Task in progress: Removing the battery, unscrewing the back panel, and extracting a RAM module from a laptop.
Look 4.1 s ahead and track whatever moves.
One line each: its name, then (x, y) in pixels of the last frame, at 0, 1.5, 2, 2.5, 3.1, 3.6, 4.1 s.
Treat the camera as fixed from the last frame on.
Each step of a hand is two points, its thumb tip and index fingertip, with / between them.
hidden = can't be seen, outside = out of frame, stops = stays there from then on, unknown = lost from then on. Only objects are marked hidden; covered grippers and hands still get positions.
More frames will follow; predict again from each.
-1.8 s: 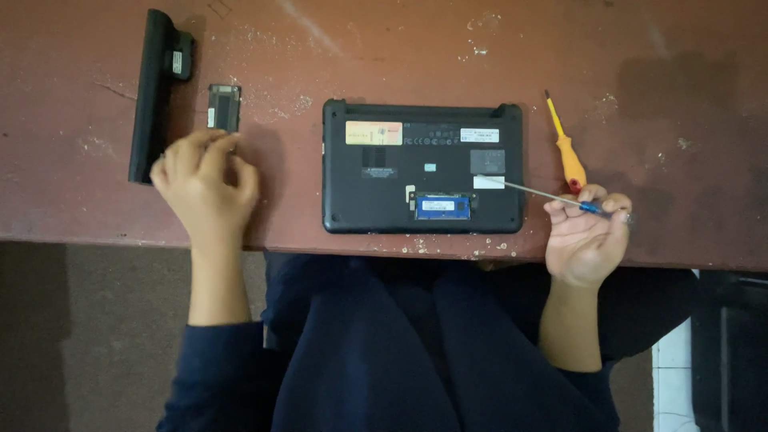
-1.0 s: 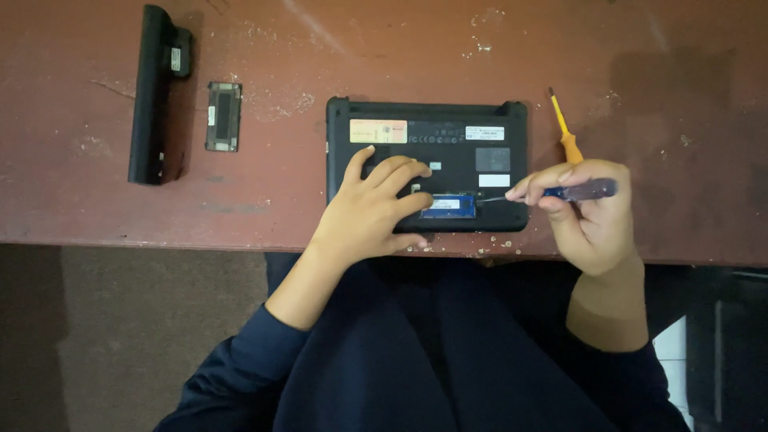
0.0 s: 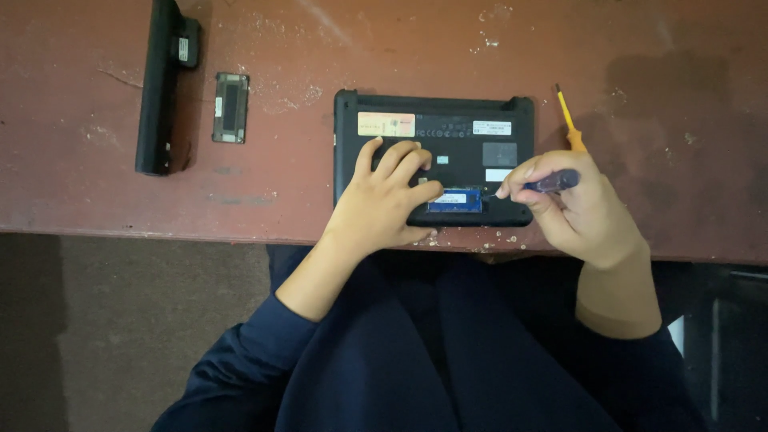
black laptop: (434, 158) (434, 158) (434, 158) (434, 158) (434, 158) (436, 159) (436, 120)
blue-handled screwdriver: (533, 186) (640, 170) (541, 153) (539, 147) (540, 148) (542, 111) (542, 111)
blue RAM module: (455, 200) (465, 195) (473, 186) (231, 101) (237, 102) (248, 104) (248, 104)
left hand: (428, 225)/(430, 192) (453, 194)/(444, 191) (450, 194)/(446, 186) (221, 114)/(205, 97) (240, 121)/(229, 109) (406, 235)/(390, 148) (403, 187)/(379, 122)
right hand: (521, 192)/(526, 181) (656, 177)/(676, 183) (545, 181)/(550, 178) (542, 180)/(546, 176) (547, 180)/(556, 168) (483, 232)/(519, 153) (475, 200)/(525, 128)

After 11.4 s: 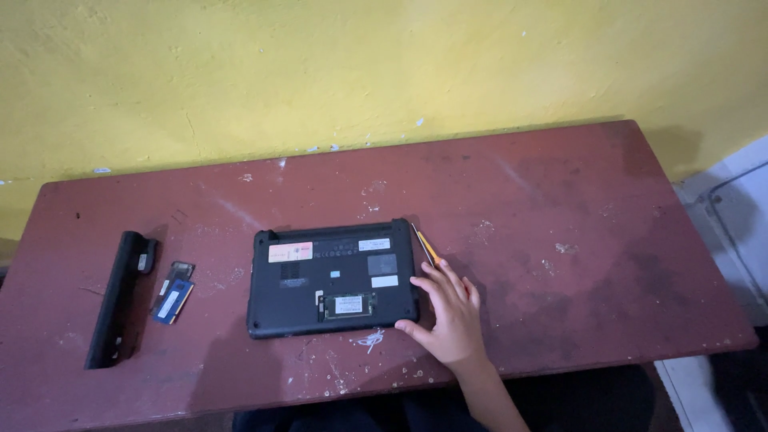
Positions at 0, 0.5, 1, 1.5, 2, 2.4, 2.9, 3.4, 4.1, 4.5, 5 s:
yellow screwdriver with red cap: (431, 251) (431, 251) (431, 251) (431, 251) (431, 251) (448, 268) (227, 310) (203, 313) (179, 322) (165, 333) (198, 311)
right hand: (395, 322)/(413, 282) (395, 322)/(414, 282) (396, 323)/(414, 280) (411, 341)/(435, 279) (454, 327)/(469, 276) (480, 284)/(489, 268) (268, 306)/(285, 276) (235, 304)/(248, 288) (215, 321)/(196, 300) (211, 327)/(190, 330) (194, 319)/(204, 296)

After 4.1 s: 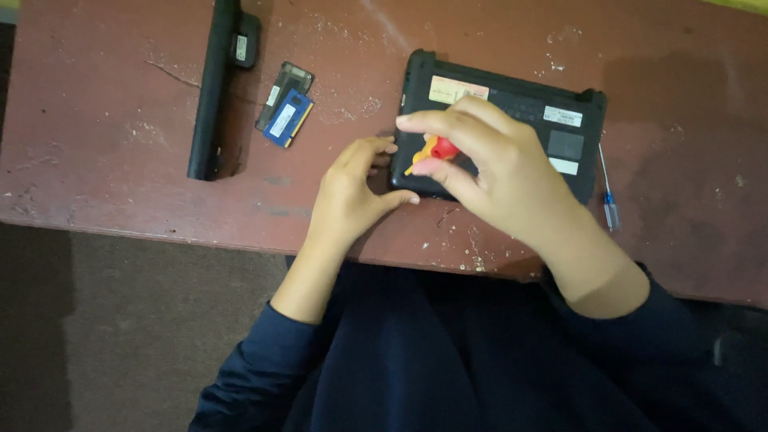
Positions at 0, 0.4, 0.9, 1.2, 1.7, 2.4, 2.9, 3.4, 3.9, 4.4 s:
left hand: (420, 201)/(394, 150) (422, 195)/(406, 135) (428, 160)/(407, 151) (422, 167)/(425, 139) (440, 168)/(426, 130) (421, 167)/(419, 149) (419, 170)/(427, 147) (428, 163)/(426, 146) (429, 170)/(427, 138) (423, 166)/(423, 149)
right hand: (416, 161)/(404, 125) (424, 169)/(397, 166) (402, 152)/(429, 123) (430, 142)/(406, 129) (427, 144)/(417, 127) (429, 148)/(406, 154) (438, 141)/(415, 134) (427, 143)/(405, 132) (425, 147)/(415, 126) (429, 145)/(411, 129)

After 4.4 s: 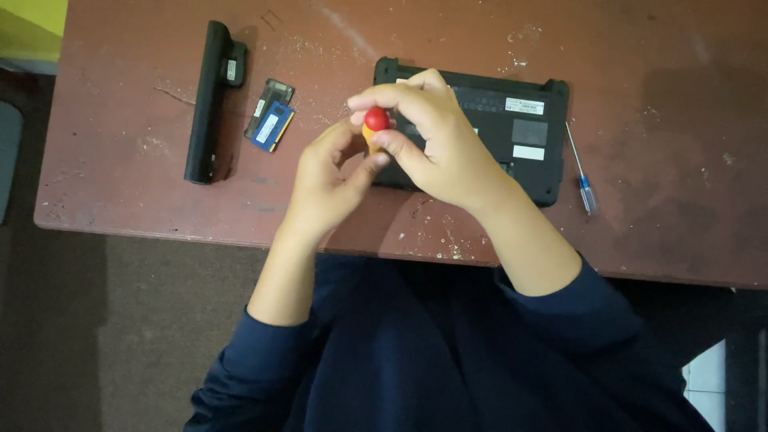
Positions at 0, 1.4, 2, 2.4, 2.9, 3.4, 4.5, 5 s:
yellow screwdriver with red cap: (374, 130) (405, 122) (401, 120) (364, 140) (376, 132) (390, 126) hidden (697, 219)
left hand: (382, 154)/(379, 138) (385, 185)/(372, 148) (385, 185)/(372, 149) (380, 181)/(369, 139) (390, 158)/(380, 129) (380, 178)/(373, 133) (217, 107)/(227, 107) (273, 128)/(254, 111)
right hand: (371, 129)/(353, 115) (411, 99)/(404, 91) (408, 94)/(398, 85) (363, 143)/(340, 126) (375, 127)/(358, 114) (389, 109)/(383, 108) unknown

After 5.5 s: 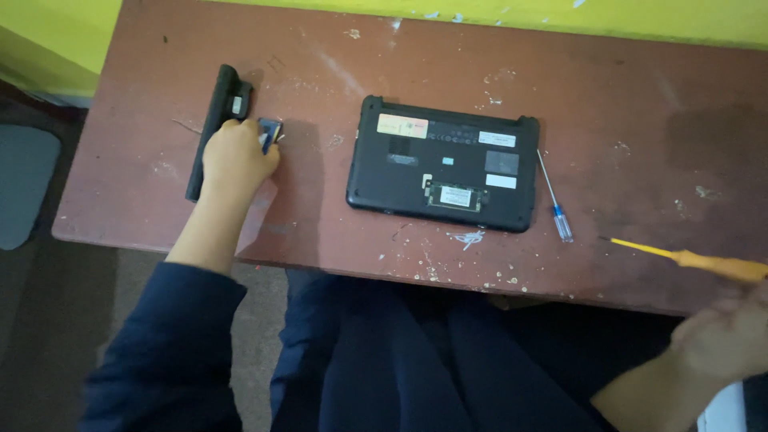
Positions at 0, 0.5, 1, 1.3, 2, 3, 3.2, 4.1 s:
yellow screwdriver with red cap: (689, 258) (598, 202) (588, 196) (578, 194) (575, 190) (570, 203) (558, 197) (565, 194)
blue RAM module: (269, 134) (256, 149) stops
small black memory cover plate: (265, 130) (252, 160) stops
left hand: (272, 145)/(255, 138) (388, 212)/(358, 138) (398, 222)/(363, 142) stops
right hand: (730, 297)/(767, 277) (629, 207)/(639, 185) (612, 192)/(622, 175) (594, 191)/(606, 174) (590, 176)/(609, 167) (566, 190)/(583, 180) (543, 196)/(552, 171) (627, 158)/(590, 178)

